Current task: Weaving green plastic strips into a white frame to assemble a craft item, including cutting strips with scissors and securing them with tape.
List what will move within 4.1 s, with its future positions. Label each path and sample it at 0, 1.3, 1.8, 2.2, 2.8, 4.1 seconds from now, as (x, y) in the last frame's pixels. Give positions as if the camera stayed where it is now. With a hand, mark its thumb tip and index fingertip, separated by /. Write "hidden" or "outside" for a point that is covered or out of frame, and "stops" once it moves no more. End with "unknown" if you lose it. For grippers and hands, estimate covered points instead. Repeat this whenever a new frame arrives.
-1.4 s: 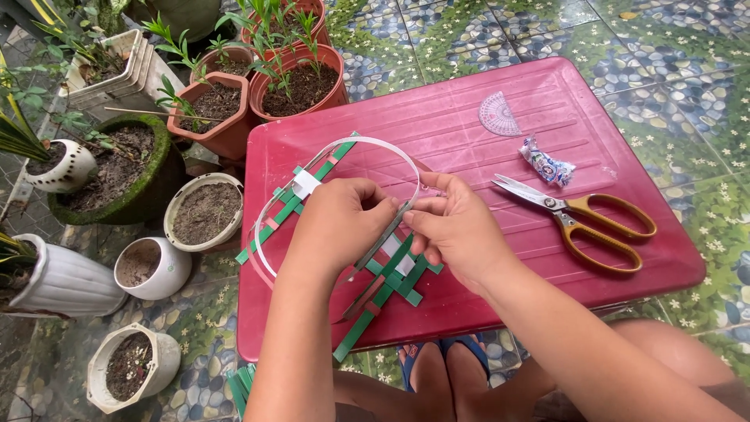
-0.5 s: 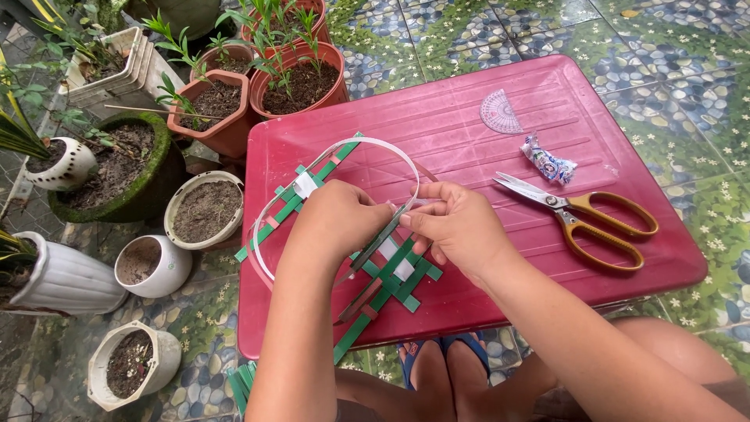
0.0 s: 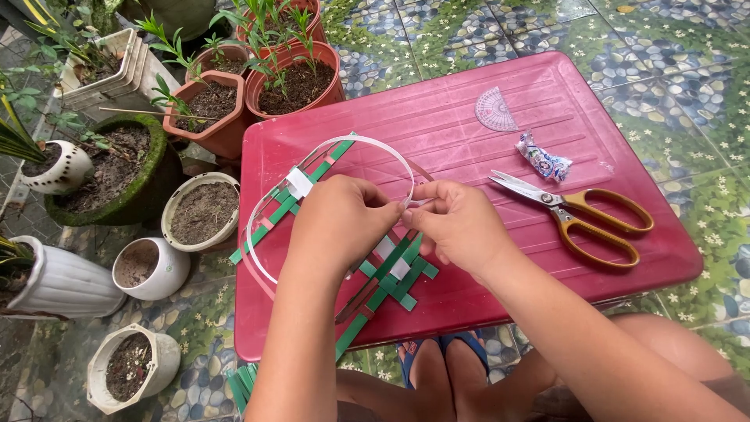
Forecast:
woven green and white strip frame: (340, 236) (340, 236) (339, 235) (340, 235) (341, 235) (358, 235)
left hand: (394, 209)/(396, 217) (391, 209)/(396, 219) (387, 214)/(395, 225) (396, 214)/(396, 229) (397, 209)/(390, 232) (329, 241)/(362, 221)
right hand: (406, 217)/(411, 197) (417, 218)/(408, 223) (412, 217)/(404, 220) (435, 213)/(412, 206) (447, 206)/(423, 195) (474, 192)/(459, 187)

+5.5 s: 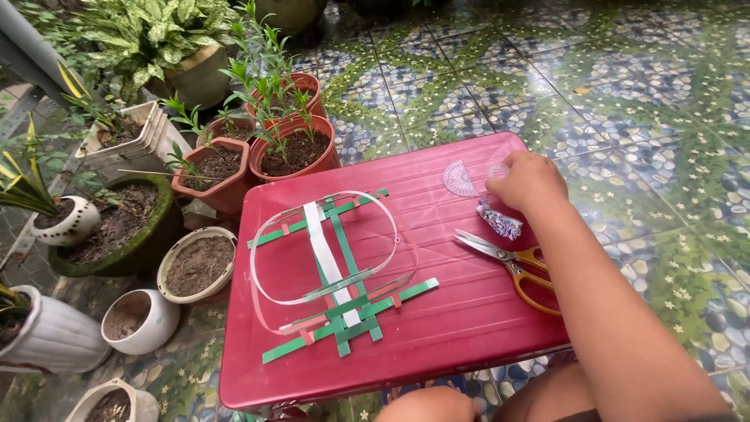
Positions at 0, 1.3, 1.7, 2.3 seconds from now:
blue and white patterned packet: (499, 220) (477, 173) hidden hidden
clear plastic protractor: (458, 179) (458, 179) (458, 179) (437, 201)
right hand: (488, 181)/(505, 165) (473, 179)/(490, 157) (444, 198)/(452, 190) (434, 215)/(448, 194)

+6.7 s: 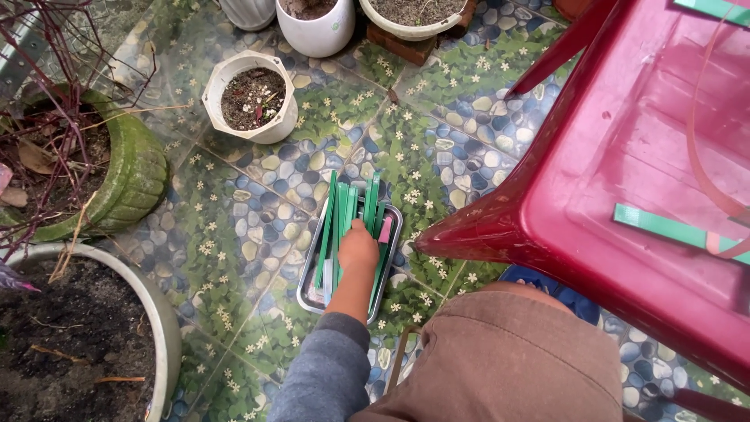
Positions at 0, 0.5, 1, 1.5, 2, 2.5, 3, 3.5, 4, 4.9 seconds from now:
small bunch of green strips with taped ends: (370, 211) (373, 227) (367, 239) (382, 236) outside outside (619, 159) (361, 270) (355, 261) hidden
left hand: (374, 242)/(359, 234) (374, 250)/(366, 245) (373, 254)/(369, 250) (401, 230)/(402, 233) outside unknown

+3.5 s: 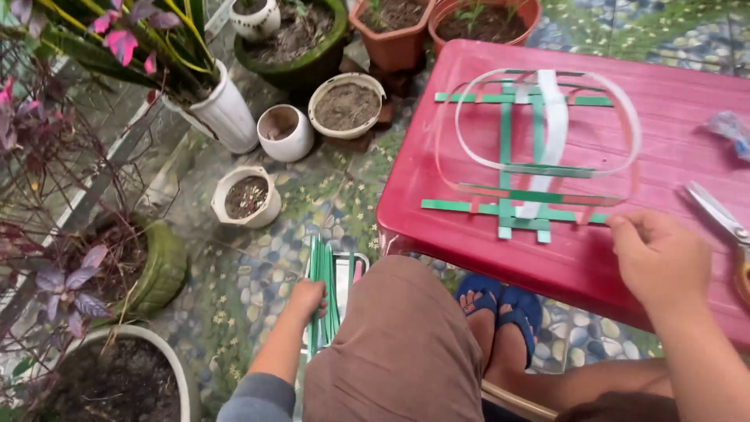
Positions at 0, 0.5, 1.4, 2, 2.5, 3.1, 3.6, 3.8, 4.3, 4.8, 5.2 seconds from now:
woven green and white strip frame: (533, 150) (533, 150) (533, 150) (533, 150) (533, 150) (533, 150) (533, 150) (533, 150) (520, 162) (522, 126) (517, 127)
small bunch of green strips with taped ends: (316, 293) (317, 293) (380, 68) (526, 59) (580, 94) (656, 151) outside outside outside outside (722, 158)
left hand: (320, 290)/(320, 289) (321, 305)/(321, 303) (412, 34)/(410, 32) (538, 21)/(559, 5) (607, 75)/(613, 62) (673, 155)/(688, 130) (627, 185)/(605, 124) (594, 198)/(572, 120) (569, 125)/(561, 115) (581, 67)/(580, 62) (562, 78)/(564, 76)
right hand: (621, 220)/(610, 224) (613, 228)/(603, 234) (640, 228)/(616, 234) (643, 223)/(622, 226) (631, 220)/(612, 230) (630, 229)/(616, 248) outside (745, 182)/(742, 194) (740, 187)/(727, 187) (749, 193)/(733, 196) (704, 199)/(705, 194)

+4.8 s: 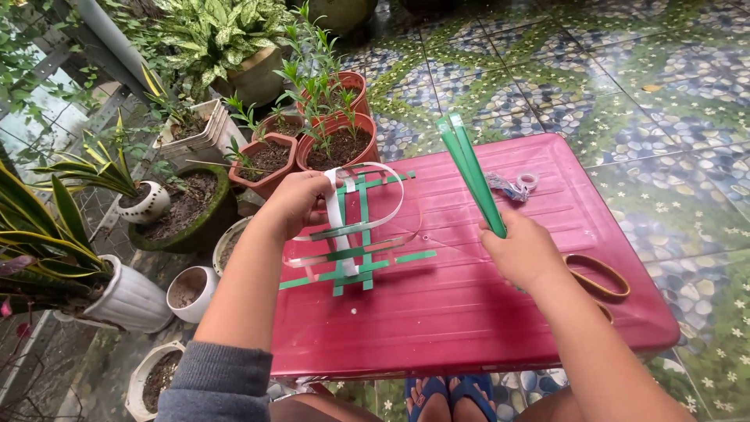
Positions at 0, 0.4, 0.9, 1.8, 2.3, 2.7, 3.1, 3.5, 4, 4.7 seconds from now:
small clear tape roll: (527, 181) (527, 181) (527, 181) (527, 181) (486, 201) (443, 223) (416, 217) (425, 214) (429, 235) (435, 232)
blue and white patterned packet: (506, 188) (506, 188) (506, 188) (506, 188) (502, 179) (415, 233) (378, 251) (384, 262) stops
small bunch of green strips with taped ends: (485, 202) (464, 214) (451, 215) (428, 215) stops
left hand: (336, 192)/(339, 187) (333, 200)/(340, 195) (334, 200)/(338, 194) (385, 249)/(394, 243) (394, 255)/(407, 250) (402, 249)/(402, 232) (372, 253)/(382, 236) (388, 253)/(391, 255) (388, 254)/(388, 258) (389, 255)/(397, 253)
right hand: (481, 236)/(481, 238) (469, 247)/(479, 238) (448, 238)/(460, 219) (459, 216)/(465, 210) (498, 185)/(516, 180) (424, 240)/(430, 229) (391, 230)/(388, 235) (412, 216)/(377, 218) (403, 240)/(384, 234) (404, 241)/(389, 210)

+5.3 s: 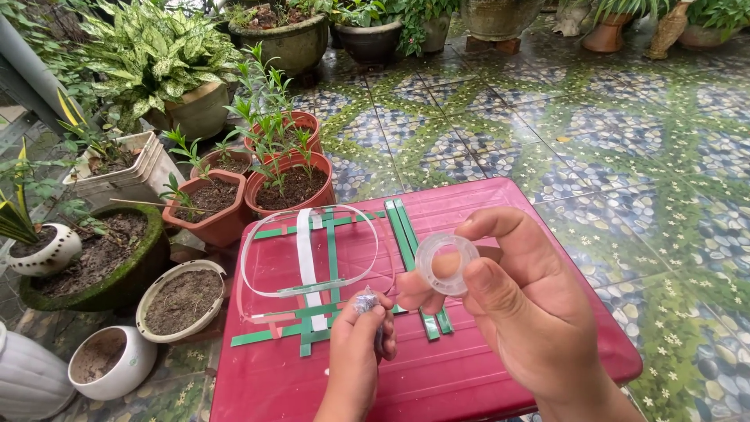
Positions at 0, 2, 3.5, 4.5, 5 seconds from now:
small clear tape roll: (446, 263) hidden outside hidden hidden
blue and white patterned packet: (371, 316) outside outside hidden hidden
thick bundle of green strips: outside outside outside (359, 295) (341, 318)
left hand: (380, 310)/(388, 309) outside outside (339, 264)/(360, 255) (310, 278)/(332, 267)

